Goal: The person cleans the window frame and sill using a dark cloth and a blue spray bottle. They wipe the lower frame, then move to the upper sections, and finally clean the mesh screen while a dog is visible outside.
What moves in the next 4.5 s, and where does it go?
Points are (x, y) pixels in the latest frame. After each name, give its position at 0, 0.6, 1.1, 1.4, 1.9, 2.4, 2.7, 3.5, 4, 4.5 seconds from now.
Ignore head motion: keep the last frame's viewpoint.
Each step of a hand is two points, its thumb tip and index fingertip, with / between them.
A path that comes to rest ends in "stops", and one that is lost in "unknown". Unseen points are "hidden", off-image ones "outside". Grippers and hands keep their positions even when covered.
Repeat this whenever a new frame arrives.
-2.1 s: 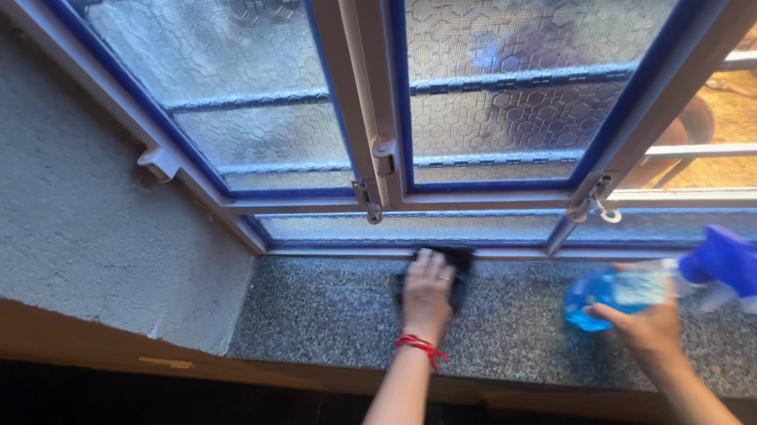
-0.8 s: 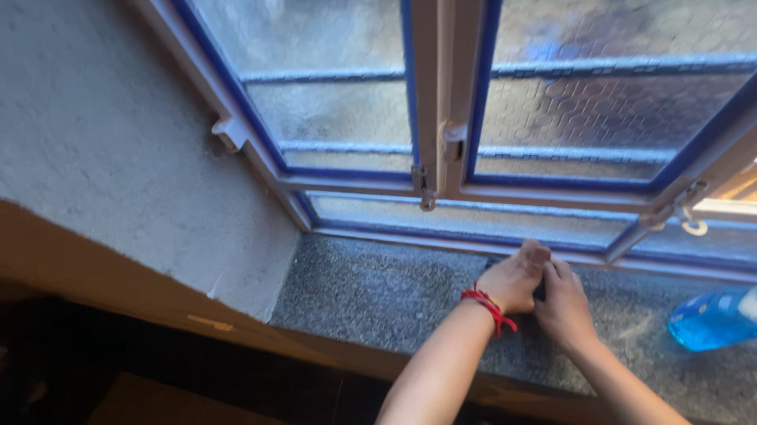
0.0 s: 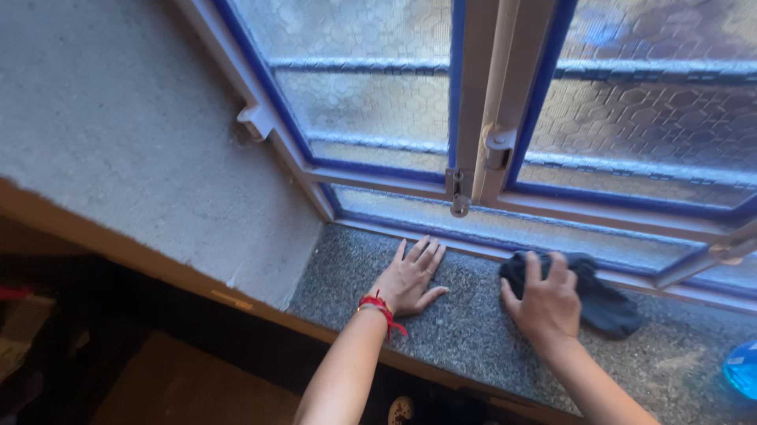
dark cloth: (572, 293) (538, 289) (461, 265) (536, 280) (423, 264) (378, 249) (336, 232) (346, 243) (401, 270) (508, 305)
left hand: (447, 291)/(441, 245) (397, 265)/(380, 236) (378, 252)/(370, 229) (375, 249)/(367, 229) (335, 243)/(328, 225) (314, 235)/(313, 220) (302, 239)/(296, 225) (303, 241)/(297, 226) (312, 241)/(317, 231) (321, 241)/(326, 230)
right hand: (508, 285)/(531, 257) (520, 276)/(548, 271) (447, 274)/(443, 246) (518, 267)/(538, 264) (406, 261)/(414, 243) (351, 261)/(347, 233) (311, 246)/(303, 224) (311, 253)/(305, 238) (380, 276)/(375, 234) (479, 297)/(483, 265)

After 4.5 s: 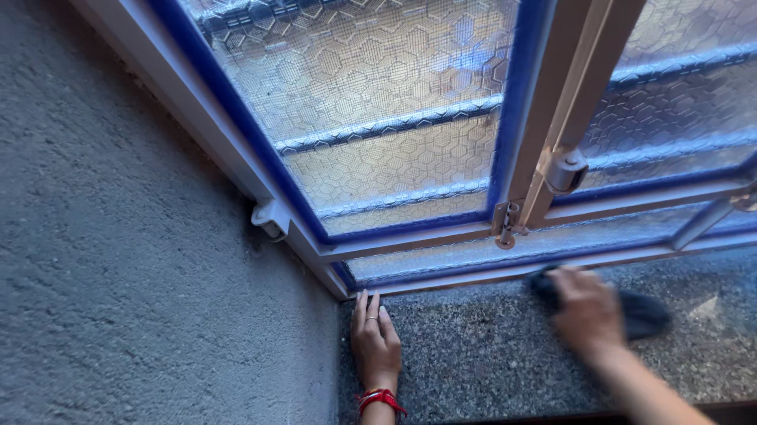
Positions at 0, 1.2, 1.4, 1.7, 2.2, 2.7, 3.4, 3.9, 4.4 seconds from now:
dark cloth: (603, 306) (599, 308) (621, 312) (725, 308) (652, 313) (674, 304) (625, 272) (495, 328) (422, 320)
left hand: (379, 309)/(374, 294) (426, 295)/(389, 291) (432, 300)/(402, 312) (433, 308)/(408, 311) (437, 311)/(411, 313) (443, 315)/(415, 324) (437, 318)/(404, 312) (423, 317)/(387, 298) (381, 341)/(350, 318)
right hand: (567, 308)/(555, 273) (557, 311)/(555, 270) (579, 313)/(564, 270) (666, 295)/(678, 256) (611, 309)/(609, 276) (635, 287)/(654, 260) (606, 279)/(629, 277) (461, 324)/(463, 289) (387, 318)/(363, 289)

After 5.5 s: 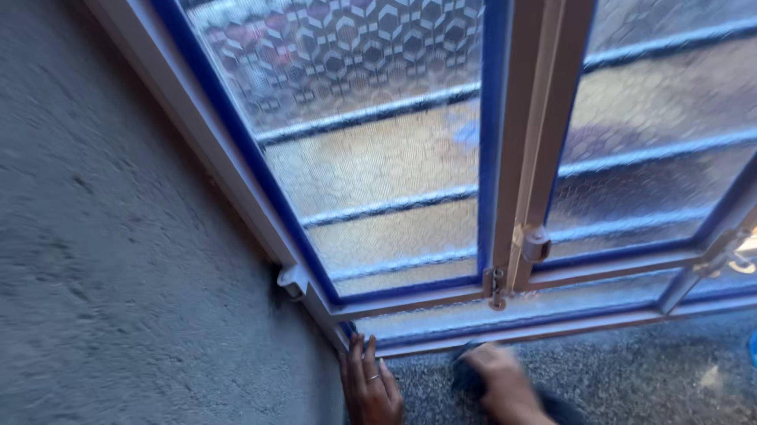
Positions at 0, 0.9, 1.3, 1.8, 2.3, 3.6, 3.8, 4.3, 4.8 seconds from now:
dark cloth: (497, 382) (384, 336) (418, 343) (382, 357) (469, 334) (612, 322) (658, 327) (681, 300) (749, 266)
left hand: (381, 362)/(370, 337) (338, 337)/(347, 316) (344, 338)/(356, 316) (326, 331)/(336, 328) (388, 326)/(400, 323) (524, 302)/(523, 302) (518, 303)/(519, 298) (523, 303)/(525, 303) (696, 157)/(709, 90)
right hand: (491, 392)/(465, 353) (356, 368)/(340, 343) (430, 338)/(412, 313) (357, 361)/(337, 344) (490, 341)/(469, 311) (639, 348)/(635, 290) (698, 326)/(682, 287) (718, 296)/(709, 275) outside

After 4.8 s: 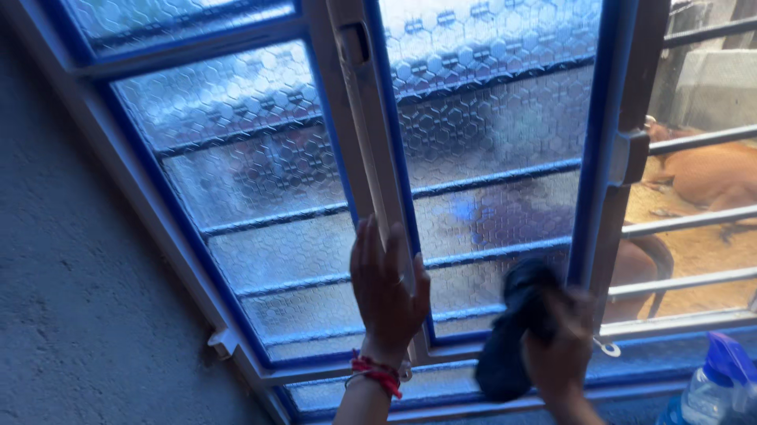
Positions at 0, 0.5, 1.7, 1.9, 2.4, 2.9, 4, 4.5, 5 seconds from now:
dark cloth: (517, 331) (516, 273) (487, 36) outside outside (461, 73) (534, 72) (445, 190) outside
left hand: (418, 260)/(393, 230) (417, 263)/(411, 222) outside outside outside outside (336, 2)/outside (341, 5)/outside (333, 2)/outside
right hand: (536, 323)/(545, 290) (489, 271)/(490, 241) (445, 46)/outside outside outside (398, 69)/(382, 28) (501, 75)/(520, 14) (468, 109)/(467, 77) outside

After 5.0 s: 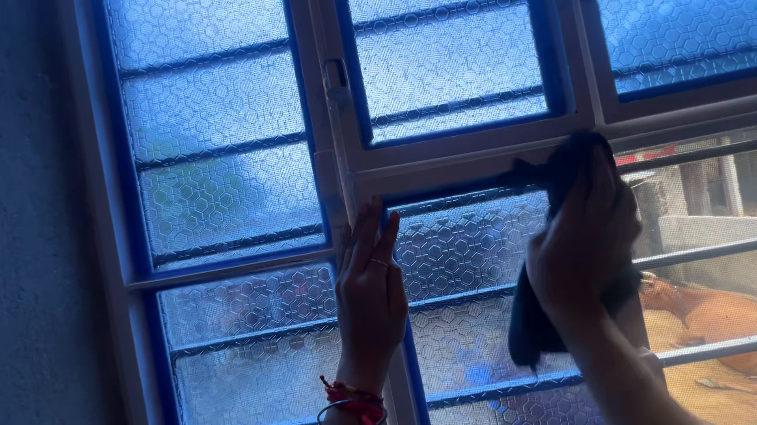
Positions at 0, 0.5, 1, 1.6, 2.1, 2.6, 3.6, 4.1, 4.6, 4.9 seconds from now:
dark cloth: (568, 242) (575, 243) (600, 316) (496, 416) (470, 355) outside outside outside outside outside
left hand: (381, 259)/(397, 212) (381, 257)/(394, 214) (384, 266)/(396, 224) (378, 279)/(388, 239) (369, 299)/(372, 257) (370, 317)/(358, 276) outside outside outside outside
right hand: (553, 222)/(586, 160) (561, 214)/(605, 165) (573, 319)/(601, 286) outside/(434, 399) (408, 376)/(397, 345) outside outside outside outside outside

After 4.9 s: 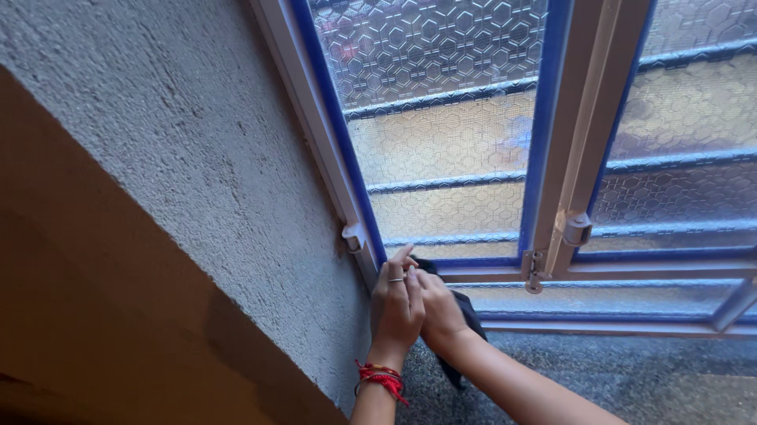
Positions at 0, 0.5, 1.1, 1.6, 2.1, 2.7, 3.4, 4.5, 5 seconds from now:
dark cloth: (453, 316) (484, 285) (453, 294) (486, 327) (450, 301) (539, 359) (543, 323) (550, 311) (576, 344)
left hand: (408, 269)/(408, 244) (380, 294)/(375, 275) (383, 284)/(382, 275) (489, 296)/(475, 281) (504, 285)/(498, 261) (529, 323)/(545, 319) (523, 265)/(523, 255) (536, 274)/(527, 253) (572, 269)/(537, 245)
right hand: (406, 300)/(400, 277) (460, 292)/(449, 272) (422, 300)/(414, 283) (493, 311)/(497, 289) (533, 324)/(537, 303) (533, 375)/(540, 308) (577, 324)/(559, 296) (572, 325)/(564, 286) (604, 343)/(603, 310)

